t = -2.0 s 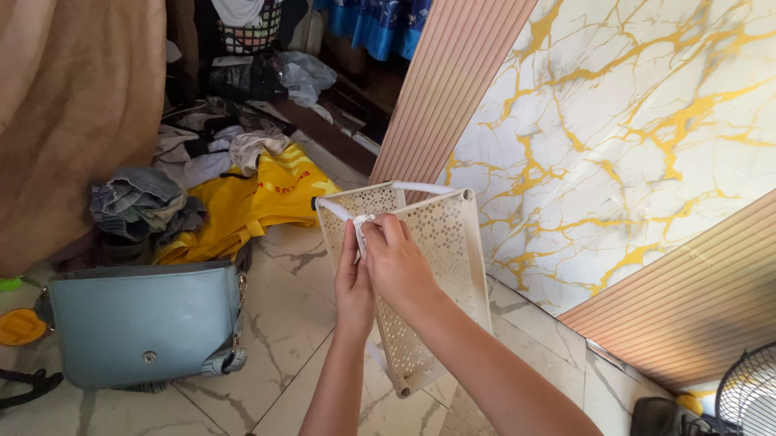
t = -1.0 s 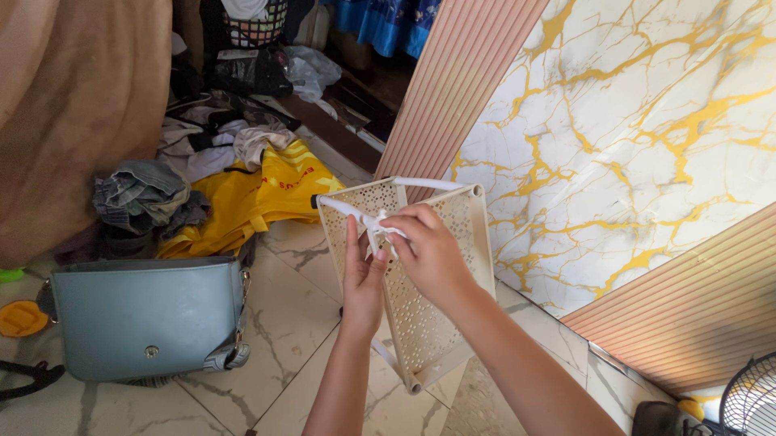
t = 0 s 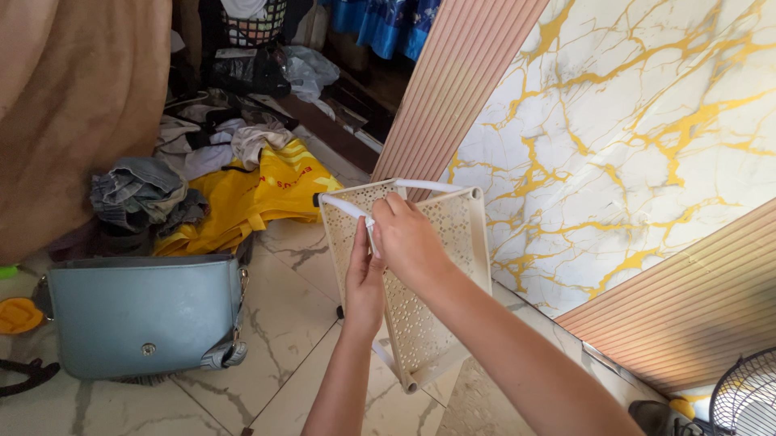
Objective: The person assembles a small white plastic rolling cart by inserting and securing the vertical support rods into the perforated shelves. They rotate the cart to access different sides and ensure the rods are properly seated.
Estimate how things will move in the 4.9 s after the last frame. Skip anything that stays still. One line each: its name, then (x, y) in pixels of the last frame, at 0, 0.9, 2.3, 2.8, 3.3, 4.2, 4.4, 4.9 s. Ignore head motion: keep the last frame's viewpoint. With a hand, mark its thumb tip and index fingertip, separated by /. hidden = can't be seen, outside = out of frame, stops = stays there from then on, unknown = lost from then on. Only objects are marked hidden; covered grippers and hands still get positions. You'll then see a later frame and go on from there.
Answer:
small white plastic rolling cart: (410, 300) (398, 272) (403, 286) (389, 275) (372, 267) (399, 257) (408, 250) (415, 246)
crumpled white wipe: (371, 233) (477, 204) (464, 208) (491, 228) (498, 229) (467, 247) (466, 249) (460, 240)
left hand: (381, 251)/(362, 219) (335, 242)/(319, 213) (337, 245)/(330, 219) (308, 244)/(300, 221) (311, 252)/(274, 240) (375, 273)/(348, 250) (391, 272)/(362, 251) (387, 271)/(363, 252)
right hand: (375, 226)/(378, 215) (476, 196)/(480, 192) (463, 210)/(470, 206) (493, 219)/(483, 211) (504, 228)/(498, 217) (473, 254)/(470, 244) (473, 257)/(470, 252) (471, 250)/(463, 245)

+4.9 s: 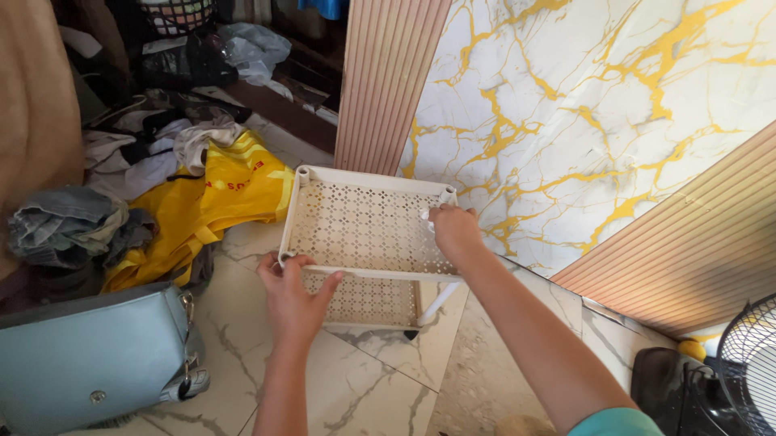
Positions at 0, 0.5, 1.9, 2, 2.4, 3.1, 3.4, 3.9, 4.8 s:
crumpled white wipe: (428, 218) (440, 197) (399, 248) (398, 254) (418, 232) (429, 234) (424, 235) (427, 237) hidden
left hand: (339, 277)/(308, 260) (325, 269)/(294, 239) (323, 274)/(287, 241) (326, 274)/(290, 240) stops
right hand: (442, 228)/(433, 223) (441, 202)/(441, 193) (404, 249)/(405, 248) (407, 254)/(408, 254) (423, 231)/(426, 227) (423, 239)/(422, 234) stops

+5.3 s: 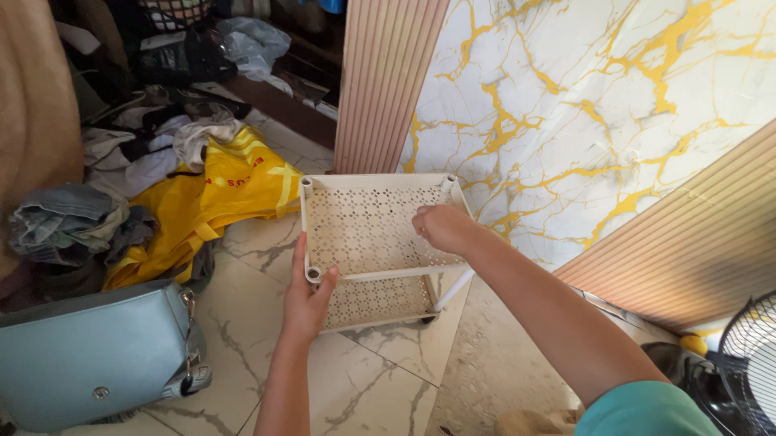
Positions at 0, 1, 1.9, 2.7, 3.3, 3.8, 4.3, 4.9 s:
crumpled white wipe: hidden hidden (481, 270) (435, 235) hidden hidden hidden hidden
right hand: (424, 233)/(424, 235) (427, 232)/(422, 228) (499, 255)/(488, 254) (435, 238)/(432, 238) (430, 232)/(433, 233) (428, 243)/(422, 243) (432, 242)/(432, 240) (432, 241)/(432, 242)

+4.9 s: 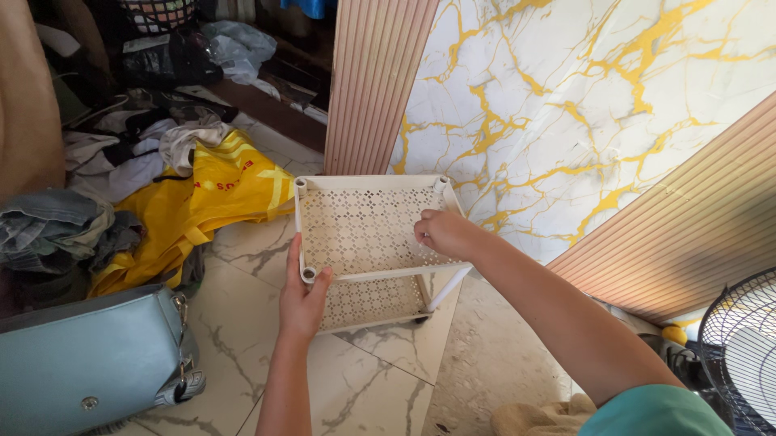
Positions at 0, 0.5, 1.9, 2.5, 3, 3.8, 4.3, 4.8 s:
crumpled white wipe: hidden hidden hidden (434, 241) (431, 227) (424, 230) (411, 233) (409, 239)
right hand: (425, 241)/(425, 243) (432, 242)/(434, 239) (423, 240)/(433, 238) (442, 229)/(434, 227) (433, 217)/(435, 209) (417, 231)/(422, 225) (410, 235)/(407, 229) (405, 244)/(406, 239)

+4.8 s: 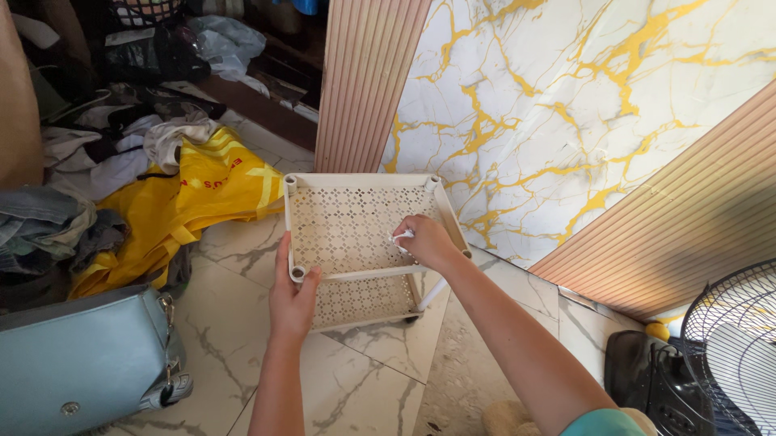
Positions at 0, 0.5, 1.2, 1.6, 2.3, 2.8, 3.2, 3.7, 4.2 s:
right hand: (398, 242)/(399, 238) (400, 239)/(401, 233) (403, 232)/(404, 229) (403, 241)/(406, 235) (401, 232)/(410, 224) (403, 243)/(401, 239) (399, 240)/(401, 232) (407, 235)/(408, 237) (401, 242)/(402, 235)

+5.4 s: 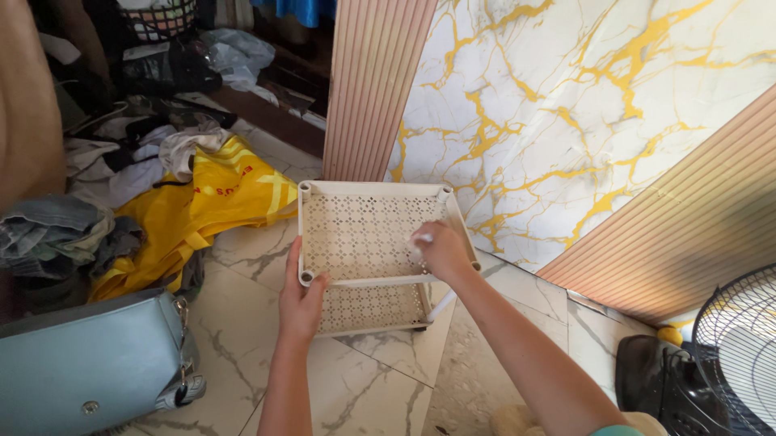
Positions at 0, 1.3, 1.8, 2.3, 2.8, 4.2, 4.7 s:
small white plastic rolling cart: (370, 249) (376, 248) (378, 251) (380, 253) (389, 249) stops
crumpled white wipe: (422, 239) (394, 268) (386, 232) (379, 199) (318, 204) hidden hidden
right hand: (418, 242)/(415, 240) (401, 269)/(404, 267) (455, 226)/(450, 223) (384, 203)/(380, 195) (324, 209)/(317, 202) (324, 215)/(317, 203) (321, 215)/(319, 201)

